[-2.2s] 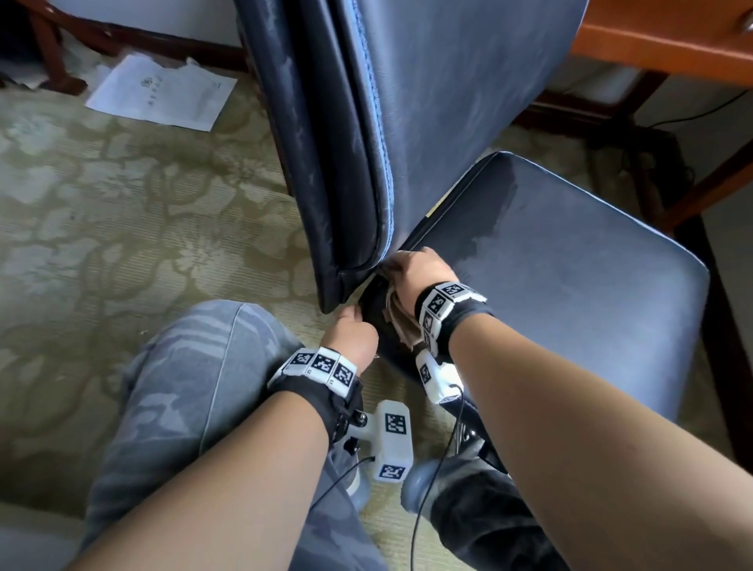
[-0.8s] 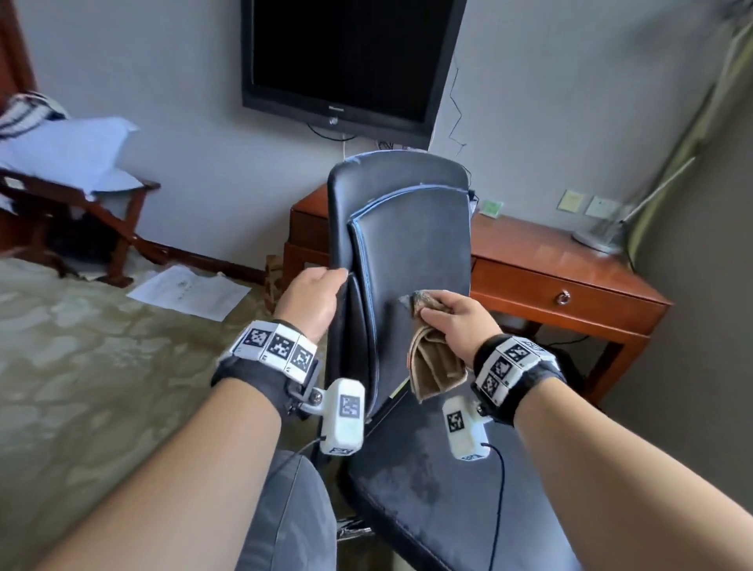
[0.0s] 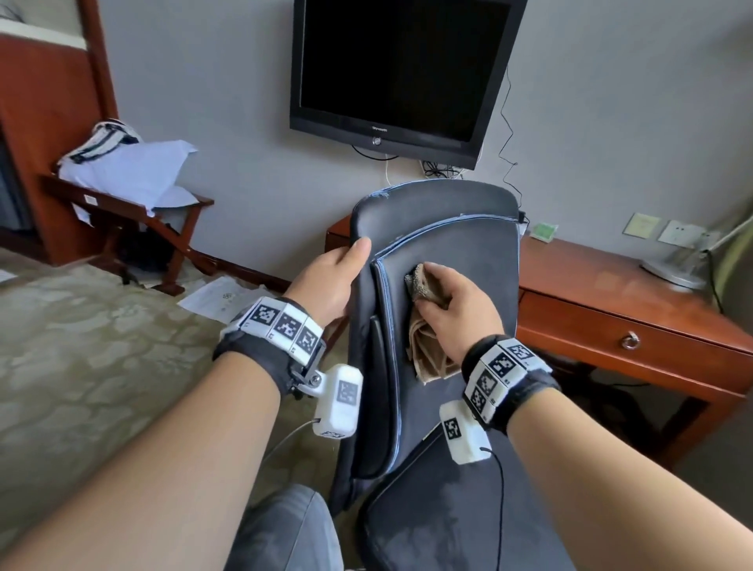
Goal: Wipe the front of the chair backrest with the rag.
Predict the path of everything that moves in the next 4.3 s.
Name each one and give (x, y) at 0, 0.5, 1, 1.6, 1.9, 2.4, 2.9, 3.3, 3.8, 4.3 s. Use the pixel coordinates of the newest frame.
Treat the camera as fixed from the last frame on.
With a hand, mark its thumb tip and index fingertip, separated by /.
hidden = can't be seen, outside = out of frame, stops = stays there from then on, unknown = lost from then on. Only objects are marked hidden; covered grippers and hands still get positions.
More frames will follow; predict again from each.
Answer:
brown rag: (426, 336) (407, 286) (407, 328) (400, 336) (407, 345) (400, 337) (403, 336) (395, 343) (393, 335) (391, 343)
black office chair: (441, 371) (443, 363) (440, 360) (441, 362) (442, 363) (439, 359) stops
left hand: (374, 236)/(376, 265) (366, 234)/(367, 243) (365, 240)/(368, 246) (363, 241)/(370, 246) (367, 237)/(373, 248) stops
right hand: (422, 303)/(424, 265) (414, 302)/(410, 260) (409, 274)/(424, 252) (386, 283)/(383, 269) (395, 295)/(394, 278) (397, 283)/(392, 268) (400, 279)/(395, 260) (388, 294)/(380, 275) (393, 277)/(381, 260) (387, 281)/(379, 264)

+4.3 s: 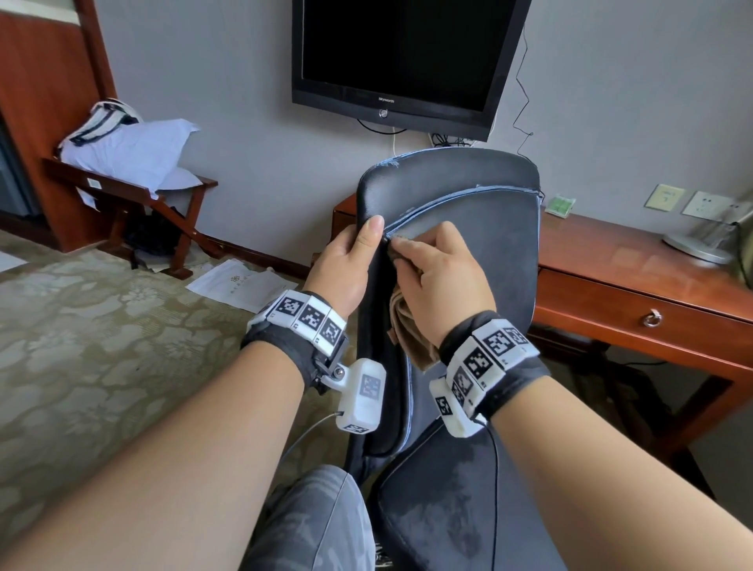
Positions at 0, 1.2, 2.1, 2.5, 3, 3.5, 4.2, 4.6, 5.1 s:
brown rag: (405, 324) (410, 321) (421, 311) (405, 313) (442, 334) (415, 367) (415, 382) (431, 394) (427, 405)
left hand: (382, 212)/(388, 220) (376, 211)/(384, 229) (380, 219)/(385, 228) (363, 242)/(376, 258) (374, 254)/(383, 263) (373, 257)/(380, 276) (374, 271)/(373, 295) (387, 266)/(387, 294) (381, 273)/(389, 285)
right hand: (399, 257)/(390, 239) (392, 257)/(379, 251) (403, 246)/(392, 229) (396, 245)/(385, 230) (430, 272)/(423, 255) (404, 305)/(394, 293) (409, 320)/(396, 308) (421, 328)/(407, 315) (415, 339)/(404, 327)

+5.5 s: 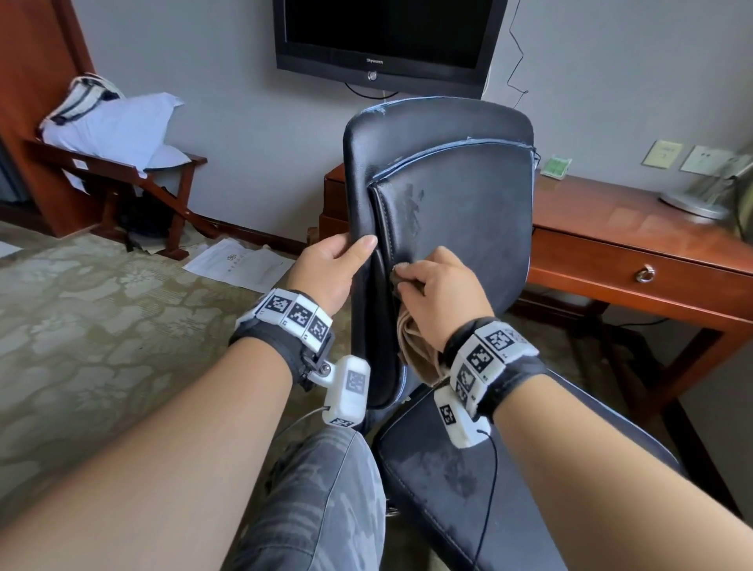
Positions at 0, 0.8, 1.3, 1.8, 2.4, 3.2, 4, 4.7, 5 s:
brown rag: (413, 339) (424, 345) (433, 367) (423, 397) (419, 372) (412, 388) (407, 418) (411, 449) (400, 432)
black office chair: (449, 287) (451, 283) (454, 273) (455, 282) (455, 276) (453, 292) (454, 310) (449, 325) (447, 325)
left hand: (378, 233)/(379, 238) (362, 271)/(358, 207) (365, 275)/(374, 224) (364, 290)/(378, 239) (363, 286)/(377, 236) (360, 280)/(374, 233) (357, 305)/(367, 274) (360, 314)/(364, 315) (359, 318)/(362, 318)
right hand: (403, 280)/(391, 271) (410, 285)/(399, 271) (417, 305)/(408, 293) (408, 338)/(400, 328) (412, 307)/(403, 295) (411, 326)/(403, 319) (404, 362)/(403, 354) (404, 391)/(403, 383) (405, 374)/(409, 373)

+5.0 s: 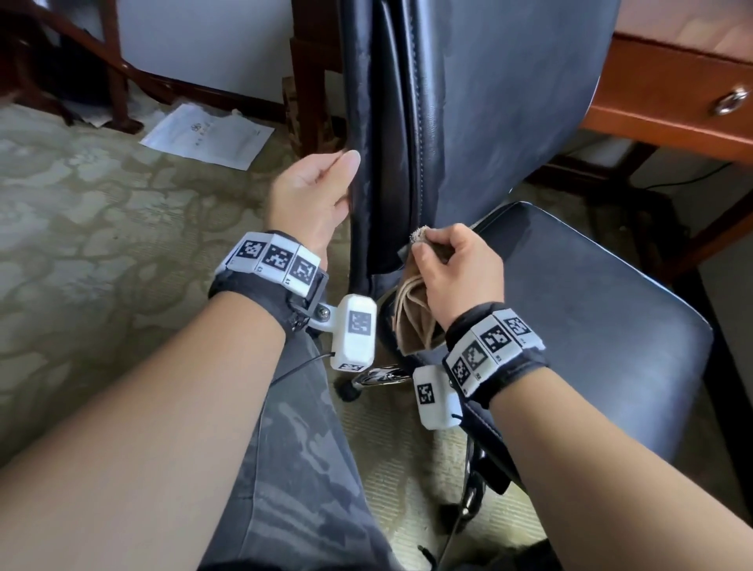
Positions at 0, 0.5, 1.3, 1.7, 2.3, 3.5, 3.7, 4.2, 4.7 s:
brown rag: (414, 306) (412, 305) (408, 321) (404, 312) (395, 313) (388, 309) (398, 310) (417, 320) (378, 310)
black office chair: (482, 162) (475, 167) (466, 179) (469, 182) (466, 191) (468, 198) (474, 191) (475, 188) (461, 193)
left hand: (355, 158)/(359, 162) (355, 159)/(354, 182) (355, 189)/(352, 218) (354, 196)/(349, 220) (359, 206)/(351, 229) (359, 211)/(352, 234) (359, 215)/(357, 232) (363, 225)/(354, 237) (360, 223)/(343, 250)
right hand: (420, 237)/(425, 236) (423, 245)/(429, 246) (411, 261)/(416, 263) (409, 258)/(417, 261) (395, 264)/(423, 264) (394, 259)/(420, 260) (406, 254)/(432, 256) (424, 269)/(450, 270) (380, 272)/(403, 271)

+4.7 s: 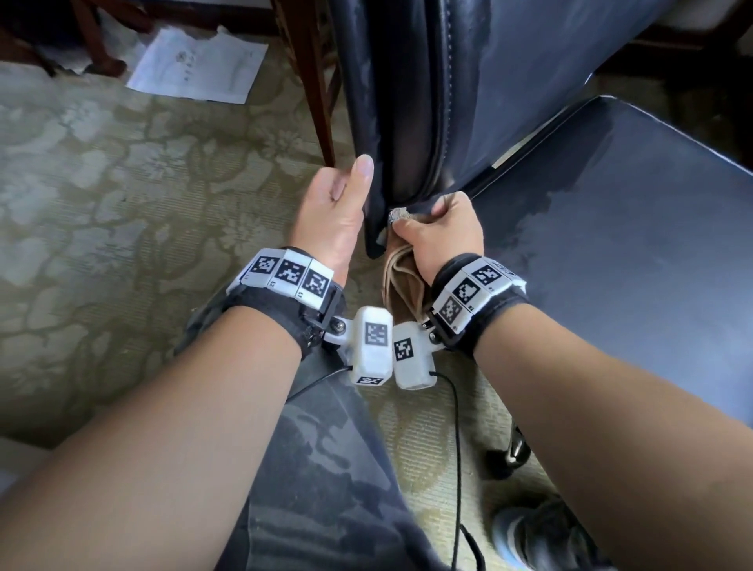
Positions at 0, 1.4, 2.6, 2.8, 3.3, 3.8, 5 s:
brown rag: (402, 268) (536, 222) hidden hidden hidden hidden hidden
black office chair: (512, 88) outside hidden hidden hidden hidden hidden
left hand: (366, 156)/(350, 195) (375, 87)/(387, 45) unknown
right hand: (401, 220)/(431, 215) (530, 92)/(586, 89) unknown

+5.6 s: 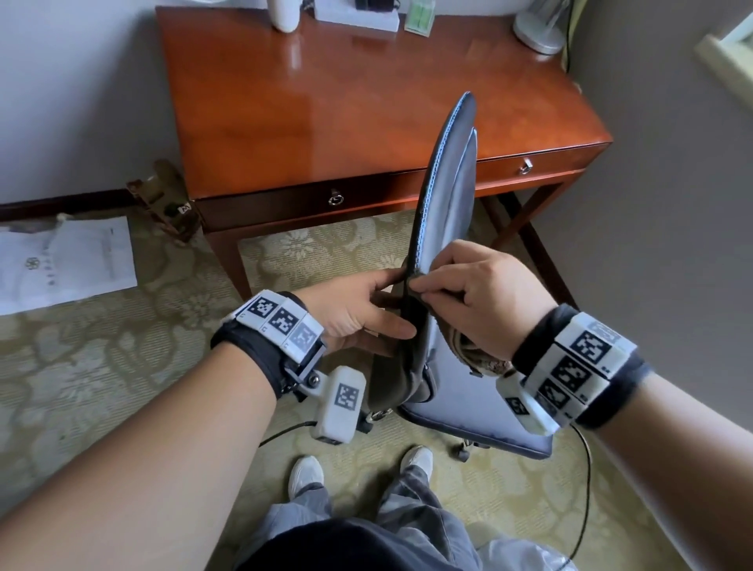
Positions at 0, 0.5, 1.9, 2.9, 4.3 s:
brown rag: (468, 348) (472, 324) (459, 311) (479, 355) (473, 265)
black office chair: (433, 312) (437, 299) (426, 289) (444, 260) (447, 267)
left hand: (410, 336)/(430, 284) (414, 298)/(431, 266) (372, 168)/(425, 231) (424, 177)/(437, 228) (428, 252)/(425, 254)
right hand: (430, 290)/(416, 285) (433, 270)/(417, 265) (421, 256)/(408, 252) (427, 311)/(410, 308) (437, 211)/(423, 210)

